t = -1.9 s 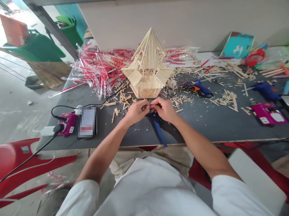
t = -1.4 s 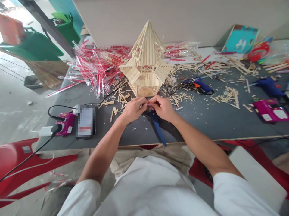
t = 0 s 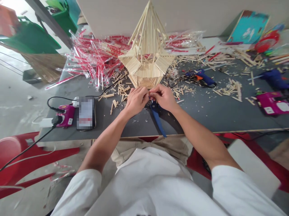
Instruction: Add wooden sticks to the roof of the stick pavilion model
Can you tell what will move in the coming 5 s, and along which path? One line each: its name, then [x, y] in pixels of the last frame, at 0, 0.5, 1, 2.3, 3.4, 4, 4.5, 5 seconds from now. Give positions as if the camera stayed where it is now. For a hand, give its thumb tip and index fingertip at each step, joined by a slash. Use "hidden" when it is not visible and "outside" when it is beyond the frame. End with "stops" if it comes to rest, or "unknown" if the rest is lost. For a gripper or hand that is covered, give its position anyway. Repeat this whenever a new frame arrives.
left hand: [147, 94]/[146, 98] [148, 94]/[147, 97] [148, 95]/[146, 98] [147, 96]/[146, 99] [147, 96]/[147, 98] [145, 95]/[148, 94] [142, 93]/[145, 91] [143, 94]/[145, 92]
right hand: [149, 94]/[151, 94] [149, 93]/[152, 93] [149, 94]/[151, 93] [148, 98]/[150, 95] [149, 96]/[151, 95] [151, 95]/[152, 93] [160, 89]/[162, 95] [156, 117]/[164, 99]

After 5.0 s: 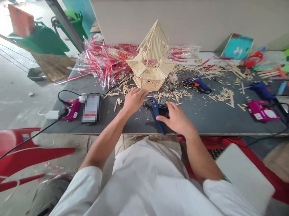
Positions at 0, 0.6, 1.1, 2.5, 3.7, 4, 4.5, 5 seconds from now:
blue-handled cutters: [157, 111] [165, 104] [157, 103] [154, 99] [153, 97] [154, 98] [156, 103] [159, 107]
left hand: [146, 94]/[148, 93] [145, 93]/[147, 93] [147, 93]/[148, 93] [146, 95]/[147, 96] [146, 94]/[148, 95] [146, 94]/[149, 94] [145, 93]/[146, 95] [142, 96]/[141, 99]
right hand: [157, 115]/[165, 100] [167, 111]/[168, 108] [159, 106]/[159, 113] [157, 106]/[153, 107] [155, 106]/[155, 113] [155, 106]/[155, 113] [157, 110]/[160, 116] [158, 114]/[167, 105]

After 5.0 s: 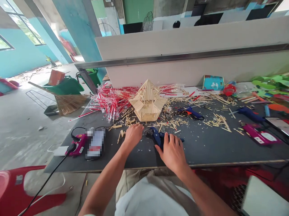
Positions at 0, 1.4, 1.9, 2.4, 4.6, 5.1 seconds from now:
long thin wooden stick: hidden [150, 127] [138, 134] stops
short wooden stick piece: hidden [161, 95] [159, 95] [154, 100] [139, 96] [140, 96]
left hand: [143, 127]/[142, 130] [148, 124]/[150, 125] [158, 103]/[160, 95] [155, 102]/[159, 99] [138, 98]/[138, 94] [139, 99]/[140, 95]
right hand: [159, 144]/[166, 134] [163, 97]/[164, 96] [158, 98]/[163, 96] [155, 101]/[158, 100] unknown

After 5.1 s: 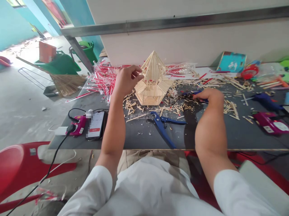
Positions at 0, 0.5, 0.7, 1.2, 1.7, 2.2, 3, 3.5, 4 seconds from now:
blue hot glue gun with orange trigger: [197, 96] [190, 75] [186, 62] [185, 61] [184, 60] [184, 62] [186, 59] [199, 56] [197, 93]
left hand: [142, 78]/[142, 73] [146, 77]/[148, 71] [147, 78]/[149, 72] [146, 78]/[147, 73] [146, 78]/[147, 73] [146, 78]/[147, 73] [145, 78]/[147, 73] [143, 76]/[146, 71] [149, 76]/[149, 73]

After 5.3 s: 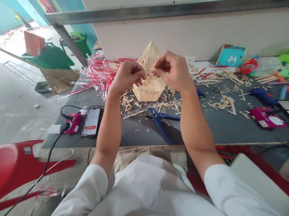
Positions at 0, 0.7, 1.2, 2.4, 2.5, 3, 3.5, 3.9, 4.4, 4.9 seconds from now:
short wooden stick piece: [149, 75] [155, 67] [153, 65] [153, 73] [153, 73] [152, 73] [152, 74] [153, 72] [154, 74] [153, 75]
left hand: [146, 73]/[143, 75] [128, 59]/[126, 58] [153, 64]/[151, 67] [152, 69]/[148, 73] [151, 70]/[149, 73] [151, 71]/[148, 74] [151, 71]/[148, 73] [153, 72]/[150, 76] [155, 72]/[151, 77] [156, 71]/[151, 79]
right hand: [148, 74]/[155, 69] [152, 71]/[160, 67] [148, 72]/[155, 67] [159, 67]/[162, 76] [159, 65]/[163, 79] [154, 74]/[158, 80] [154, 74]/[159, 82] [154, 76]/[153, 71] [153, 80]/[153, 74] [152, 82]/[153, 75]

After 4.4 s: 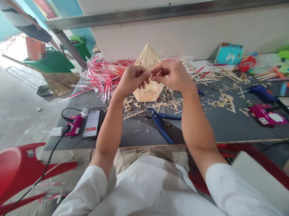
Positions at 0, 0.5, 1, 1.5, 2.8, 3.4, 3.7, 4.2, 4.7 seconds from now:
left hand: [152, 73]/[148, 78] [153, 72]/[148, 80] [152, 74]/[147, 81] [145, 69]/[142, 76] [148, 73]/[146, 79] [149, 74]/[146, 79] [147, 73]/[144, 79] [146, 73]/[143, 78] [140, 70]/[138, 76]
right hand: [150, 81]/[150, 75] [149, 83]/[150, 76] [147, 82]/[151, 76] [161, 75]/[164, 69] [156, 75]/[155, 71] [155, 76]/[155, 68] [155, 75]/[155, 71] [154, 76]/[155, 68] [155, 68]/[160, 68]

